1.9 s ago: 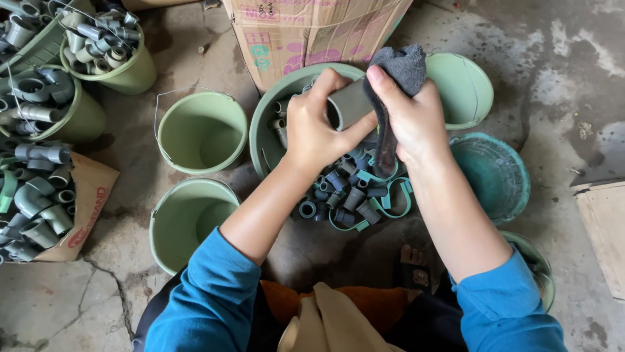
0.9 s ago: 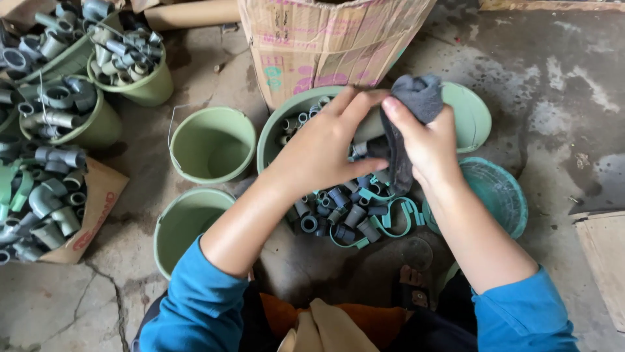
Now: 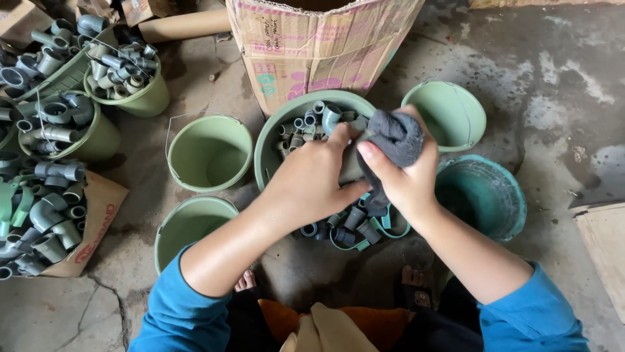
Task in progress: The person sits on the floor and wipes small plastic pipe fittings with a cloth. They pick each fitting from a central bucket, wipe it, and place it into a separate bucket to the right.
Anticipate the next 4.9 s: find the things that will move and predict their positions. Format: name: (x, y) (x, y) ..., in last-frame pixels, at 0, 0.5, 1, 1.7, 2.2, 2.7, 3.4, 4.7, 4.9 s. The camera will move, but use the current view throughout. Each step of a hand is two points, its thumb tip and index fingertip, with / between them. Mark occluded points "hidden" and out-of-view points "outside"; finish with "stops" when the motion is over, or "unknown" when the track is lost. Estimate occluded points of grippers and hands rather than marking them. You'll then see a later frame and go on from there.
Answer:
dark gray cloth with lime patch: (393, 145) (397, 196) (372, 193) (371, 173) (371, 170) (379, 174) (356, 226) (358, 187) (376, 181)
gray pipe coupling: (352, 158) (347, 200) (327, 205) (335, 196) (335, 138) (305, 173) (326, 184) (344, 198) (352, 206)
left hand: (364, 185)/(352, 138) (360, 208)/(366, 219) (351, 171)/(360, 210) (365, 183)/(356, 204) (347, 143)/(342, 124) (288, 175)/(298, 152) (320, 206)/(315, 204) (351, 219)/(337, 183) (359, 227)/(347, 191)
right hand: (360, 145)/(380, 133) (354, 228)/(390, 181) (341, 242)/(365, 183) (349, 183)/(345, 151) (384, 152)/(369, 142) (380, 136)/(374, 135) (334, 194)/(327, 183) (387, 160)/(345, 177) (395, 140)/(371, 169)

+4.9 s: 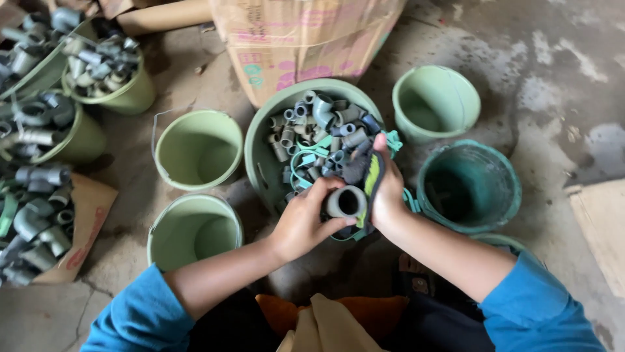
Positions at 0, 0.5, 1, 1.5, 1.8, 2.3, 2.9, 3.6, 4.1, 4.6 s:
dark gray cloth with lime patch: (369, 176) (374, 204) (408, 205) (424, 188) (423, 187) (406, 184) (421, 150) (388, 177) (388, 172) (342, 142)
gray pipe coupling: (346, 202) (365, 152) (434, 161) (468, 183) hidden hidden hidden hidden hidden hidden
left hand: (353, 223)/(340, 187) (379, 172)/(364, 128) (423, 190)/(422, 154) (423, 182)/(427, 166) (421, 181)/(427, 165) (412, 173)/(396, 153) (371, 165)/(370, 143) (364, 226)/(364, 224) (352, 195)/(354, 184) (308, 152)/(311, 139)
right hand: (387, 133)/(363, 164) (364, 149)/(371, 118) (419, 164)/(437, 140) (455, 186)/(476, 179) (451, 207)/(457, 201) (438, 169)/(446, 167) (422, 147)/(415, 141) (384, 177)/(385, 174) (384, 176)/(390, 167) (315, 144)/(331, 132)

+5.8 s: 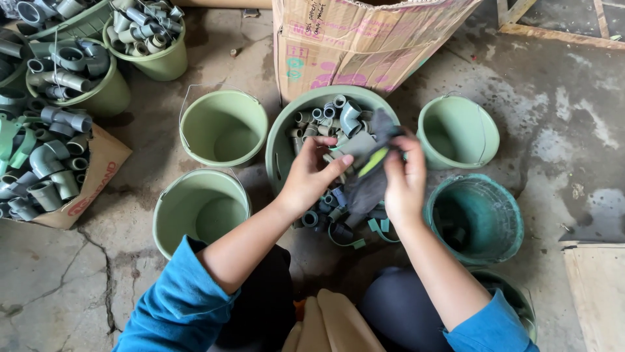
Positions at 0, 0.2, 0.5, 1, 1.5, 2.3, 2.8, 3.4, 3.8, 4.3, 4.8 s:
dark gray cloth with lime patch: (373, 168) (396, 165) (355, 188) (386, 262) (376, 171) (388, 167) (389, 180) (385, 187) (403, 180) (391, 215) (401, 237)
gray pipe coupling: (353, 151) (352, 159) (358, 189) (367, 238) (342, 164) (355, 151) (356, 164) (359, 177) (361, 176) (353, 208) (354, 235)
left hand: (351, 159)/(336, 140) (338, 152)/(337, 144) (360, 182)/(347, 171) (353, 245)/(370, 224) (345, 166)/(340, 153) (347, 156)/(335, 159) (364, 186)/(356, 146) (362, 184)/(370, 180) (372, 189)/(354, 167) (352, 182)/(348, 206) (360, 230)/(368, 240)
right hand: (394, 153)/(392, 143) (423, 139)/(409, 141) (354, 182)/(353, 160) (370, 239)/(354, 226) (354, 189)/(376, 144) (418, 142)/(385, 139) (368, 164)/(376, 154) (409, 155)/(381, 150) (384, 175)/(399, 157) (365, 210)/(377, 206) (361, 255)/(386, 233)

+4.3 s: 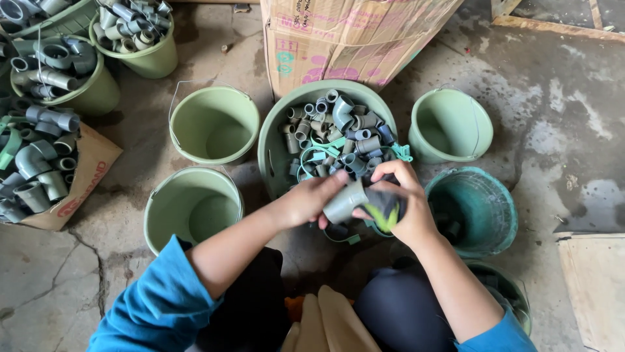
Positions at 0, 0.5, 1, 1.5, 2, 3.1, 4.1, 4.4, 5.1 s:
dark gray cloth with lime patch: (384, 207) (394, 230) (408, 202) (386, 222) (394, 202) (397, 204) (397, 178) (357, 206) (416, 229)
gray pipe coupling: (346, 201) (346, 229) (336, 218) (364, 220) (352, 180) (360, 185) (343, 159) (328, 144) (400, 190)
left hand: (344, 175)/(342, 199) (353, 223)/(361, 233) (340, 211)/(355, 235) (371, 239)/(365, 209) (345, 197)/(346, 164) (348, 174)/(367, 179) (334, 160)/(347, 160) (320, 147)/(333, 149) (396, 217)/(390, 169)
right hand: (358, 203)/(370, 198) (354, 249)/(379, 226) (387, 212)/(396, 171) (371, 209)/(368, 189) (380, 198)/(382, 194) (399, 172)/(392, 170) (379, 184)/(405, 147) (347, 211)/(342, 203) (412, 203)/(418, 195)

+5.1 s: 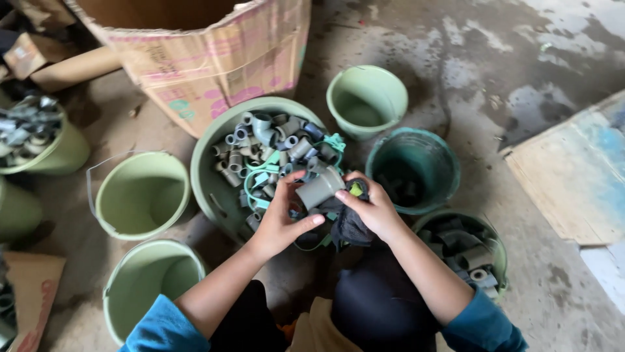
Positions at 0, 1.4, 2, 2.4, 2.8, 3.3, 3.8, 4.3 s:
dark gray cloth with lime patch: (352, 215) (396, 200) (301, 203) (258, 209) (256, 193) (280, 192) (321, 203) (322, 203)
small gray pipe adapter: hidden hidden hidden hidden hidden (250, 223) (268, 224) (288, 183)
left hand: (322, 217)/(301, 173) (403, 216)/(401, 227) (321, 240)/(322, 225) (264, 224)/(248, 215) (264, 221)/(254, 215) (257, 224)/(246, 217) (271, 223)/(265, 220) (292, 187)/(286, 176)
right hand: (337, 193)/(341, 184) (391, 177)/(402, 182) (270, 186)/(278, 181) (249, 213)/(242, 191) (250, 191)/(250, 173) (276, 188)/(278, 176) (316, 201)/(320, 185) (299, 189)/(327, 172)

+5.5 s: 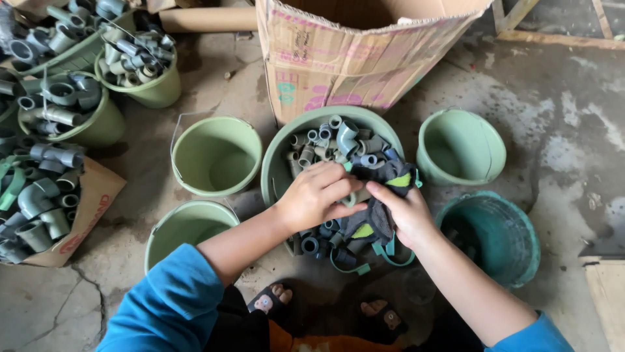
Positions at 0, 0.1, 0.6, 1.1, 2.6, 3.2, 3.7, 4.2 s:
dark gray cloth with lime patch: (381, 200) (377, 206) (348, 214) (353, 253) (373, 219) (368, 244) (386, 208) (381, 210)
small gray pipe adapter: (352, 196) (349, 196) (340, 210) (332, 223) (335, 215) (335, 208) (335, 205) (354, 204)
left hand: (366, 206)/(360, 187) (362, 211)/(349, 186) (347, 170)/(359, 188) (338, 244)/(334, 214) (328, 224)/(333, 201) (330, 205)/(335, 189) (346, 192)/(342, 193) (354, 213)/(349, 201)
right hand: (357, 183)/(367, 170) (356, 191)/(368, 171) (369, 248)/(344, 177) (349, 207)/(339, 210) (383, 181)/(373, 185) (343, 228)/(355, 210) (410, 174)/(393, 166) (412, 186)/(393, 176)

